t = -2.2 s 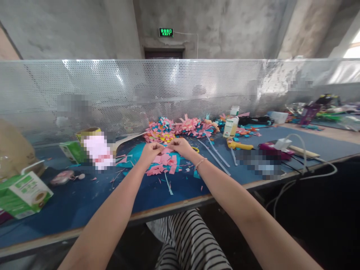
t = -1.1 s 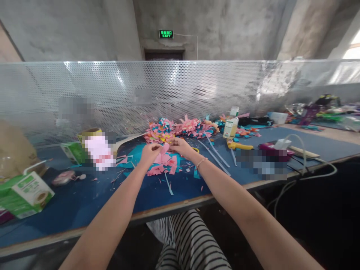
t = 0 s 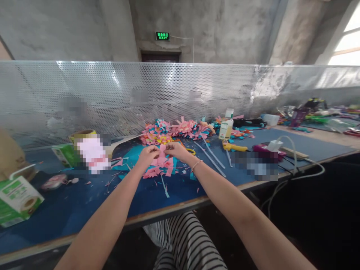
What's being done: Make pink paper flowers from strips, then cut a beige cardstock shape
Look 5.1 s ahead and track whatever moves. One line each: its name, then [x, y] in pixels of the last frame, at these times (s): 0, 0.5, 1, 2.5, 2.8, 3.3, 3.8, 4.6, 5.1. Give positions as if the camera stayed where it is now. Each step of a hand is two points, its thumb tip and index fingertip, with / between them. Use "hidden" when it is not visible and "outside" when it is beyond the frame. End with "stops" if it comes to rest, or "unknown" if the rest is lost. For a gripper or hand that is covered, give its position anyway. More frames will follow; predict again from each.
left hand: [161, 152]/[160, 154] [165, 151]/[162, 151] [163, 151]/[162, 151] [163, 151]/[161, 151] [162, 150]/[160, 150] [163, 151]/[161, 149] [148, 143]/[143, 137] [141, 144]/[137, 138] [163, 150]/[162, 145]

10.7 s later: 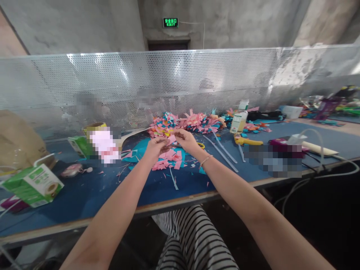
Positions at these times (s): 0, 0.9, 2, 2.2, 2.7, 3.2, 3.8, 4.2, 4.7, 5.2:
right hand: [175, 137]/[171, 134] [177, 140]/[170, 139] [171, 141]/[171, 136] [171, 140]/[171, 135] [170, 142]/[170, 137] [172, 142]/[172, 142] [170, 142]/[170, 144] [171, 140]/[168, 139] [170, 140]/[167, 140] [169, 143]/[166, 143]

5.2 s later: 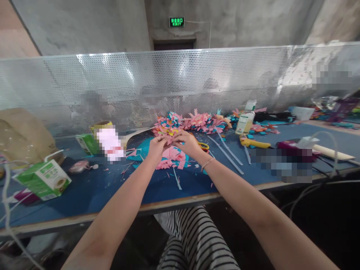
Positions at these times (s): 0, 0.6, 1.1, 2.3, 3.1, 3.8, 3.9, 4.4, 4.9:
left hand: [171, 137]/[169, 138] [173, 137]/[170, 139] [173, 138]/[171, 139] [172, 144]/[170, 144] [175, 145]/[172, 145] stops
right hand: [173, 142]/[170, 142] [173, 139]/[173, 141] [172, 141]/[174, 141] [178, 141]/[173, 136] [176, 141]/[176, 142] [175, 141]/[175, 142] [175, 141]/[175, 142] [175, 139]/[175, 141] [176, 137]/[173, 132]

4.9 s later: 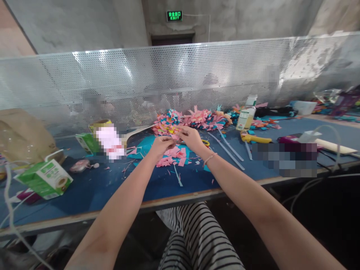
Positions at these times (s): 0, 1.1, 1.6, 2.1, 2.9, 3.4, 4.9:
left hand: [176, 141]/[175, 142] [176, 142]/[174, 146] [174, 139]/[174, 139] [173, 136]/[169, 135] stops
right hand: [176, 134]/[172, 129] [175, 137]/[177, 141] [175, 138]/[175, 138] stops

